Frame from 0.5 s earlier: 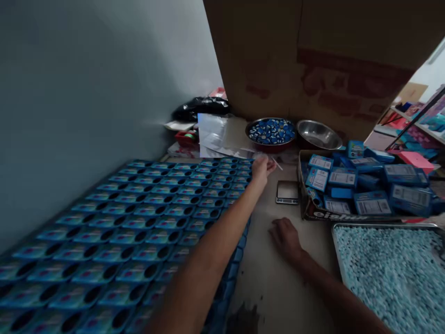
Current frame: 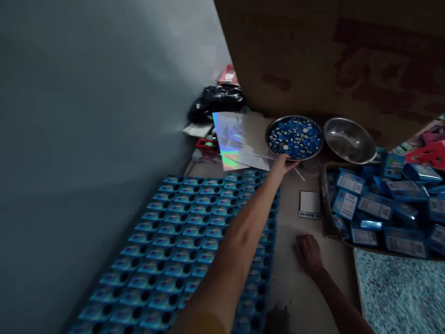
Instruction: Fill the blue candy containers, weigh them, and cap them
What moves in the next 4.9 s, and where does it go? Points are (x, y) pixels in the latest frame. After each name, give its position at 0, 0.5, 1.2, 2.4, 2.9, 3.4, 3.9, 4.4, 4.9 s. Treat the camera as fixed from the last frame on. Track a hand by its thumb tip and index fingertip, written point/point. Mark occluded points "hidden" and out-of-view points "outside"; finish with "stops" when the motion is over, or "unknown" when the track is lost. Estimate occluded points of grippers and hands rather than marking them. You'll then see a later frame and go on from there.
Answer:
metal bowl of blue caps: (294, 138) (273, 163) (210, 237) (220, 218) stops
handful of blue and silver caps: hidden hidden hidden hidden (213, 222) (215, 226) (210, 223) (209, 256) outside
right hand: (294, 245)/(294, 240) (293, 246)/(296, 239) (275, 247)/(273, 238) (185, 229)/(173, 236) (251, 228)/(247, 219) (255, 221)/(250, 216) (239, 207)/(239, 203) (204, 240)/(214, 233) outside

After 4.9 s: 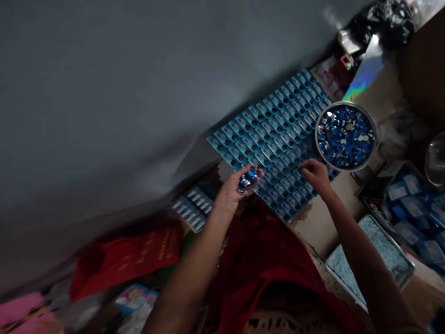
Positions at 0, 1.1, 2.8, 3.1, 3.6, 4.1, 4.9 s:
handful of blue and silver caps: (248, 179) (213, 194) hidden (274, 203) (279, 206) (281, 198) (284, 205)
left hand: (253, 168)/(256, 168) (213, 179)/(216, 180) unknown
right hand: (304, 171)/(302, 170) (276, 175)/(274, 173) (296, 219)/(297, 220) (295, 217)/(298, 216) (290, 204)/(290, 201) (302, 215)/(301, 213) (294, 201)/(292, 200)

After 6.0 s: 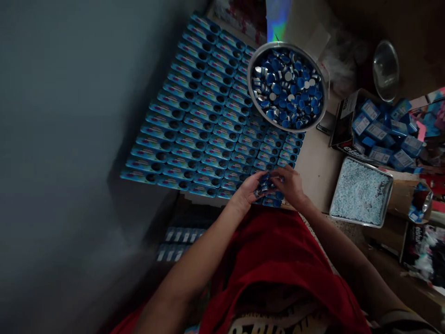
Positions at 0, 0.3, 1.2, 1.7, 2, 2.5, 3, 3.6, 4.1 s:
handful of blue and silver caps: (264, 184) (269, 189) (264, 175) (268, 178) (261, 173) (261, 176) (261, 185) (250, 179) (252, 186)
left hand: (267, 174)/(273, 172) (269, 179)/(275, 177) (263, 164)/(271, 160) (268, 167)/(273, 164) (259, 161)/(265, 158) (258, 165)/(264, 159) (261, 172)/(264, 167) (244, 166)/(254, 159) (250, 170)/(256, 167)
right hand: (275, 176)/(273, 174) (282, 178)/(281, 178) (285, 169)/(283, 167) (290, 169)/(288, 167) (293, 164)/(292, 164) (278, 167)/(275, 162) (270, 183)/(264, 183) (275, 155)/(274, 150) (257, 175)/(252, 174)

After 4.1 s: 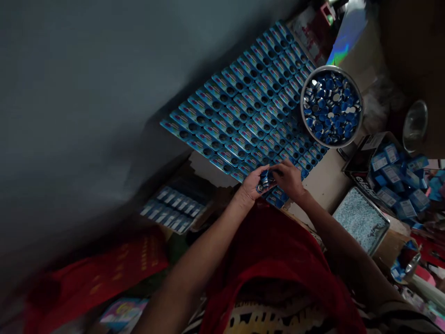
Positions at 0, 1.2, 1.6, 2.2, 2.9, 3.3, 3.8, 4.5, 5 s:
handful of blue and silver caps: (265, 180) (264, 178) (254, 177) (254, 174) (263, 179) (249, 171) (255, 173) (243, 171) (245, 169)
left hand: (269, 165)/(275, 164) (265, 166)/(270, 165) (257, 164)/(266, 159) (256, 161)/(265, 158) (263, 164)/(272, 160) (247, 155)/(260, 150) (253, 156)/(264, 151) (238, 153)/(248, 147) (238, 154)/(248, 149)
right hand: (274, 171)/(269, 169) (275, 170)/(268, 168) (287, 172)/(285, 170) (282, 170)/(284, 162) (280, 172)/(279, 169) (278, 176)/(279, 171) (260, 173)/(266, 173) (275, 184)/(273, 184) (259, 176)/(263, 174)

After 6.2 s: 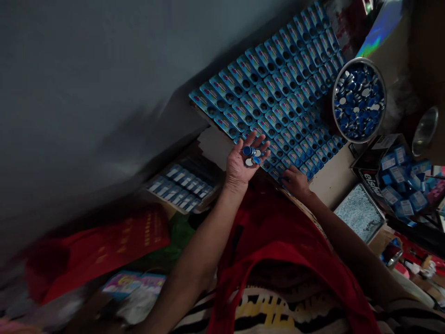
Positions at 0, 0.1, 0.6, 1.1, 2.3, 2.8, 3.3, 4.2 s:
handful of blue and silver caps: (251, 156) (252, 156) (257, 156) (275, 138) (273, 131) (272, 143) (265, 149) (269, 155)
left hand: (240, 137)/(255, 131) (240, 137)/(254, 131) (249, 136)/(262, 132) (268, 119)/(281, 116) (257, 107)/(276, 105) (267, 126)/(278, 122) (262, 135)/(271, 131) (267, 141)/(277, 138)
right hand: (284, 179)/(281, 178) (285, 178)/(282, 178) (284, 175)/(281, 176) (284, 169)/(285, 166) (300, 138)/(301, 135) (280, 146)/(279, 139) (300, 147)/(297, 144) (273, 156)/(272, 155)

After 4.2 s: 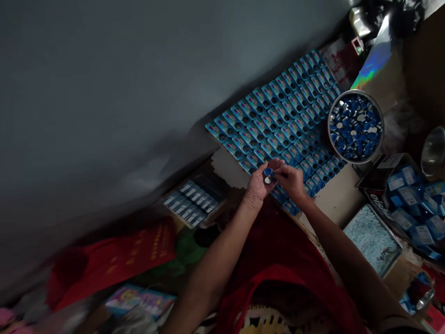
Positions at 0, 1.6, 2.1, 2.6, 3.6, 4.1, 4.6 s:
handful of blue and silver caps: (268, 175) (268, 179) (274, 192) (275, 196) (260, 196) (250, 196) (253, 195)
left hand: (267, 162)/(276, 160) (270, 171)/(265, 170) (275, 181)/(269, 180) (279, 184)/(274, 184) (255, 179)/(270, 179) (245, 182)/(254, 184) (243, 182)/(251, 182)
right hand: (272, 176)/(272, 175) (289, 164)/(288, 160) (289, 164)/(291, 159) (285, 187)/(280, 186) (266, 191)/(261, 190) (278, 175)/(276, 176) (269, 178)/(271, 175)

